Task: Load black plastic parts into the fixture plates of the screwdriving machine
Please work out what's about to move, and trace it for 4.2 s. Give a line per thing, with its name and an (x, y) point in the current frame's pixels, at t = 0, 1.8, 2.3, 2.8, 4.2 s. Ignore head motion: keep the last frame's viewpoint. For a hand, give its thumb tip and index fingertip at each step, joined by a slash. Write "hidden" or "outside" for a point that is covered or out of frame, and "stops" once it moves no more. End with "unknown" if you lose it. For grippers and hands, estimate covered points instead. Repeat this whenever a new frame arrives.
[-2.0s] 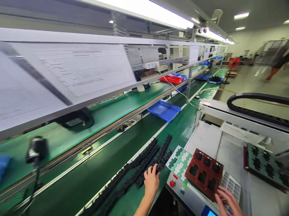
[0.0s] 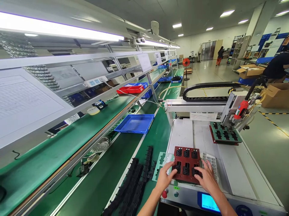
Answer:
green slotted cover plate: (162, 166) (186, 165) (178, 160) stops
row of black plastic parts: hidden hidden outside outside (136, 205)
left hand: (172, 169)/(172, 163) (183, 166)/(180, 149) (169, 177)/(167, 170) outside (142, 207)/(135, 209)
right hand: (197, 175)/(195, 169) (186, 147)/(189, 140) unknown

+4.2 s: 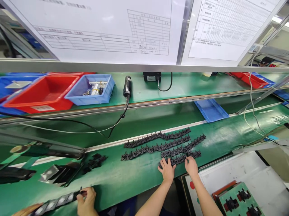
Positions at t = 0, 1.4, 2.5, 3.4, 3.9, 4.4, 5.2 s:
row of black plastic parts: (174, 161) (177, 160) (178, 160) (179, 161) (191, 160) stops
left hand: (173, 164)/(169, 159) (175, 166)/(172, 159) (176, 166)/(171, 159) (175, 165)/(172, 159) (197, 176)/(194, 168) outside outside
right hand: (186, 160)/(187, 157) (189, 159)/(190, 154) (185, 158)/(188, 159) (186, 171)/(186, 166) outside outside outside

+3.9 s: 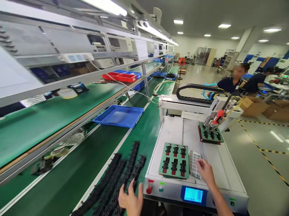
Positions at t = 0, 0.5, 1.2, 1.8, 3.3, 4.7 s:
sheet of sticker labels: (195, 164) (195, 164) (197, 166) (199, 165) (199, 162) (201, 166)
left hand: (137, 183)/(133, 181) (190, 155)/(190, 152) (196, 157)/(198, 148) (201, 154)/(200, 152) (202, 159)/(199, 153) (202, 154)/(199, 156)
right hand: (196, 163)/(194, 164) (195, 154)/(194, 147) (196, 157)/(195, 151) (203, 155)/(201, 154) (207, 158)/(209, 150) (209, 158)/(215, 148)

